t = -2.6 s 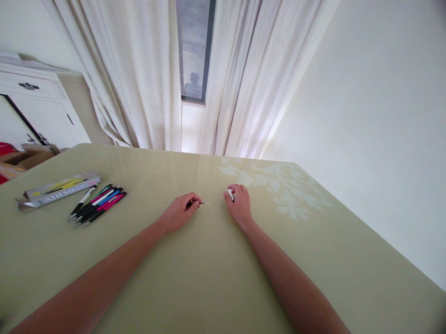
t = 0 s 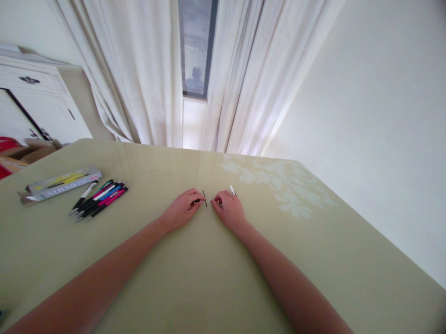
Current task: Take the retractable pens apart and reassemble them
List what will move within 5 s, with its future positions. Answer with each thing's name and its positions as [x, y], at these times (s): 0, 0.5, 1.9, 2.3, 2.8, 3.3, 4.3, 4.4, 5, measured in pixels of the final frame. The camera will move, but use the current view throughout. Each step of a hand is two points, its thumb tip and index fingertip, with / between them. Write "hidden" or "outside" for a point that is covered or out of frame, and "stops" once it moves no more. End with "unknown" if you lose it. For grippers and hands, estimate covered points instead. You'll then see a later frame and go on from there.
black pen grip section with silver tip: [195, 201] [207, 201] [223, 188] [226, 189] [222, 192] [222, 196] [222, 198] [222, 198] hidden
thin ink refill of the white pen: [205, 199] [205, 199] [205, 199] [205, 199] [205, 199] [205, 199] [204, 205] [204, 205] [195, 191]
left hand: [204, 201]/[208, 202] [205, 206]/[211, 208] [205, 207]/[211, 206] [205, 207]/[210, 206] [205, 207]/[210, 206] [206, 207]/[210, 206] [205, 204]/[207, 206] [205, 203]/[205, 206] [197, 186]/[193, 187]
right hand: [213, 201]/[216, 202] [210, 204]/[206, 205] [224, 190]/[225, 188] [222, 189]/[223, 187] [225, 195]/[222, 194] [223, 197]/[222, 195] [215, 197]/[216, 199] [216, 197]/[217, 199] [211, 201]/[209, 201]

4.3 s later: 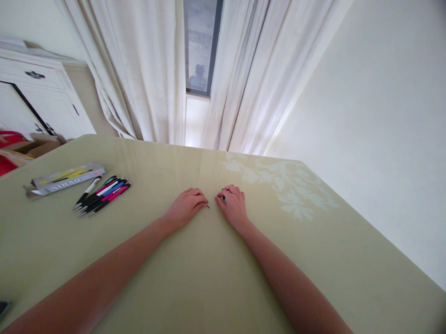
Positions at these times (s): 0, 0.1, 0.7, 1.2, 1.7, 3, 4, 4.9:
white pen barrel with black clip: [235, 191] [235, 191] [235, 191] [235, 191] [235, 191] [235, 191] [222, 192] [214, 203]
black pen grip section with silver tip: [224, 197] [224, 197] hidden hidden [225, 195] [214, 198] [194, 197] [197, 201]
thin ink refill of the white pen: [207, 204] [207, 204] [199, 190] [202, 194] [198, 189] [203, 195] [205, 194] hidden
left hand: [207, 202]/[209, 205] [207, 202]/[207, 204] [199, 184]/[195, 185] [205, 195]/[199, 194] [198, 185]/[196, 184] [205, 197]/[208, 195] [205, 194]/[209, 194] [208, 204]/[205, 201]
right hand: [217, 196]/[218, 198] [218, 195]/[218, 198] [213, 200]/[211, 200] [213, 200]/[211, 200] [223, 194]/[221, 192] [213, 201]/[209, 198] [224, 191]/[216, 186] [214, 202]/[210, 201]

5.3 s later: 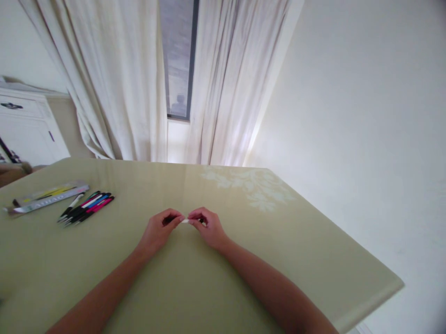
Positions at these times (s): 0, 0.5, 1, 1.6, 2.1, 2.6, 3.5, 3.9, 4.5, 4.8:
white pen barrel with black clip: [193, 221] [196, 216] [195, 214] [194, 219] [194, 218] [199, 217] [200, 218] [199, 220] [203, 215] [203, 214]
black pen grip section with silver tip: [170, 220] [173, 216] [173, 216] [174, 219] [173, 218] [183, 214] [183, 216] [184, 217] [188, 213] [187, 212]
right hand: [189, 219]/[189, 216] [191, 218]/[193, 215] [192, 217]/[192, 216] [191, 218]/[191, 220] [192, 216]/[191, 221] [197, 214]/[197, 222] [197, 215]/[198, 224] [198, 216]/[199, 228] [202, 211]/[202, 221] [200, 213]/[200, 216]

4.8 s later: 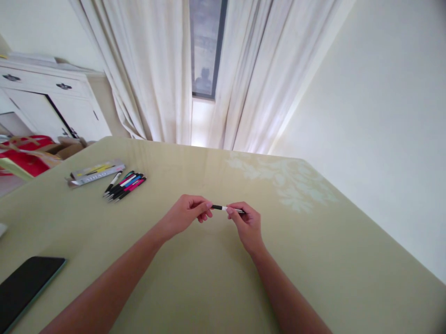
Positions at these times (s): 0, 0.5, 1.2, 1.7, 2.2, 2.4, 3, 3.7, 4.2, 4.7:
white pen barrel with black clip: [232, 210] [237, 209] [237, 208] [237, 208] [263, 184] [256, 184] [256, 190] stops
black pen grip section with silver tip: [217, 207] [221, 208] [218, 207] [220, 209] [252, 192] [254, 194] [259, 201] stops
pink pen barrel: [135, 186] [135, 186] [135, 186] [135, 186] [135, 186] [141, 182] [213, 209] [219, 205] stops
black pen grip section with silver tip: [123, 195] [123, 195] [123, 195] [123, 195] [150, 200] [162, 202] [199, 210] [204, 204] [206, 198] [204, 204]
left hand: [213, 206]/[213, 214] [215, 209]/[220, 207] [220, 210]/[220, 210] [227, 215]/[225, 217] [145, 188]/[141, 184] [138, 189]/[137, 188] [210, 209]/[213, 207] [200, 200]/[195, 214] [202, 203]/[195, 218] [199, 199]/[195, 212]
right hand: [229, 208]/[228, 210] [232, 204]/[232, 211] [234, 203]/[232, 202] [234, 202]/[234, 201] [257, 178]/[255, 188] [255, 185]/[255, 190] [214, 211]/[211, 212] [217, 206]/[214, 205] stops

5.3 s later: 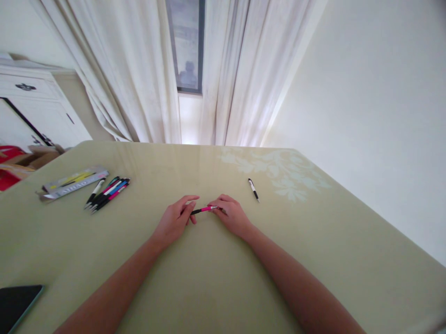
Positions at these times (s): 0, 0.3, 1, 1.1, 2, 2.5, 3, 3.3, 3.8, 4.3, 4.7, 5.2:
pink pen barrel: [210, 209] [211, 208] [223, 197] [223, 196] [233, 191] [227, 199] [226, 198] [222, 198] [222, 200] [221, 200] [222, 199] [217, 204]
black pen grip section with silver tip: [196, 212] [198, 211] [185, 210] [185, 210] [186, 210] [186, 211] [186, 208] [187, 209] [191, 209] [190, 213] stops
left hand: [197, 204]/[200, 201] [199, 207]/[200, 216] [197, 206]/[198, 206] [197, 206]/[199, 206] [199, 208]/[198, 208] [200, 208]/[199, 208] [198, 207]/[199, 206] [198, 206]/[199, 206] [198, 206]/[201, 207] [201, 209]/[200, 213] stops
right hand: [212, 208]/[206, 207] [213, 206]/[207, 205] [223, 196]/[216, 196] [223, 195]/[217, 196] [228, 189]/[224, 187] [231, 200]/[227, 200] [227, 200]/[224, 199] [225, 201]/[221, 201] [222, 202]/[220, 202] [223, 202]/[219, 201] [224, 201]/[220, 200] [221, 207]/[213, 205]

